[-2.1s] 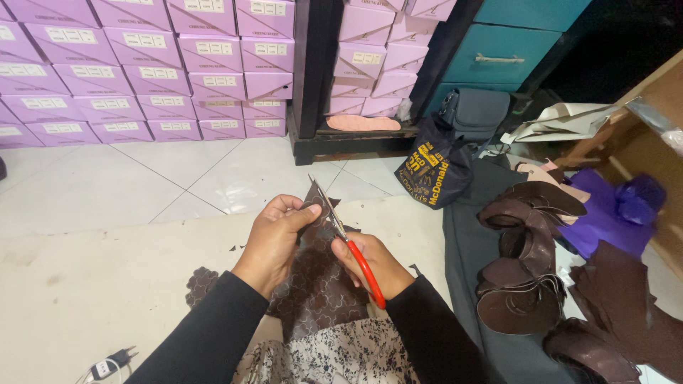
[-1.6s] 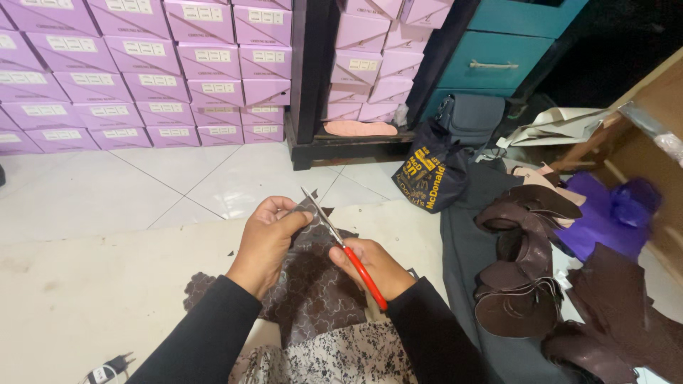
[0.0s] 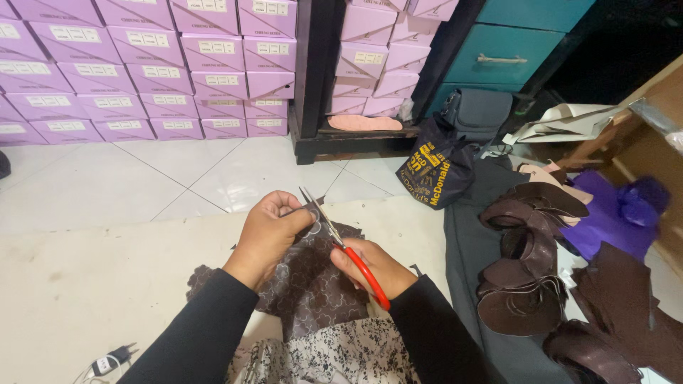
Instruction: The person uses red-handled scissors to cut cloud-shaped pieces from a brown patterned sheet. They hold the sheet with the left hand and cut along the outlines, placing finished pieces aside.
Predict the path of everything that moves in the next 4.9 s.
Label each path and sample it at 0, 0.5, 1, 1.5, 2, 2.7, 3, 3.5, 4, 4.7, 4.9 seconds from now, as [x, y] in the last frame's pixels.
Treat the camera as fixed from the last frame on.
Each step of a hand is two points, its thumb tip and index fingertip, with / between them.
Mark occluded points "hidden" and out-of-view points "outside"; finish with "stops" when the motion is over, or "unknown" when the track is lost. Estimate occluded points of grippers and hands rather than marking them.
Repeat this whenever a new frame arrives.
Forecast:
red-handled scissors: [341, 244] [344, 245] [353, 230] [339, 235] stops
left hand: [310, 215]/[301, 208] [311, 214]/[302, 208] [326, 211]/[320, 213] [318, 202]/[319, 207] [318, 204]/[323, 213] [315, 206]/[322, 211] [312, 207]/[319, 210] [309, 199]/[313, 202] [315, 203]/[320, 208] stops
right hand: [333, 252]/[347, 271] [333, 251]/[343, 269] [340, 232]/[351, 254] [329, 236]/[337, 261] [328, 239]/[332, 261] [328, 237]/[334, 259] stops

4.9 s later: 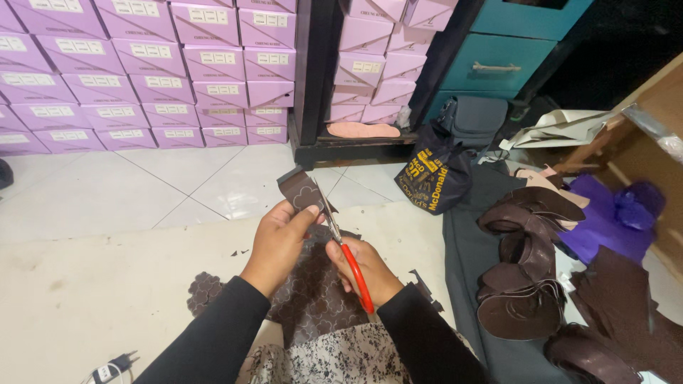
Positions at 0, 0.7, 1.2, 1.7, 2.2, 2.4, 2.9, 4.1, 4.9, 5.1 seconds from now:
small brown patterned strip: [304, 194] [309, 195] [307, 194] [313, 196] [309, 198] [312, 200] [308, 201] [308, 204] stops

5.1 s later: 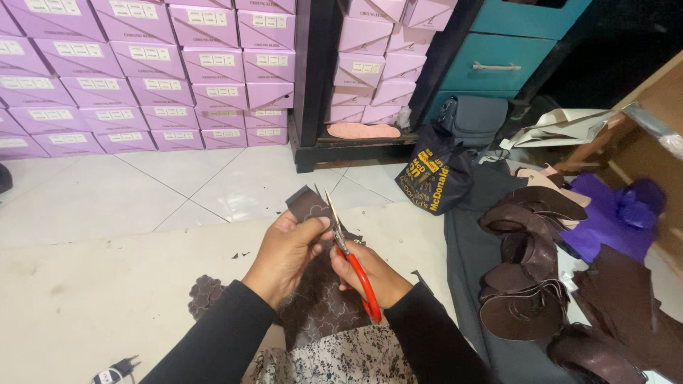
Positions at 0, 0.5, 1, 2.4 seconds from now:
right hand: [334, 256]/[334, 265] [339, 254]/[339, 270] [344, 248]/[341, 269] [350, 260]/[347, 269]

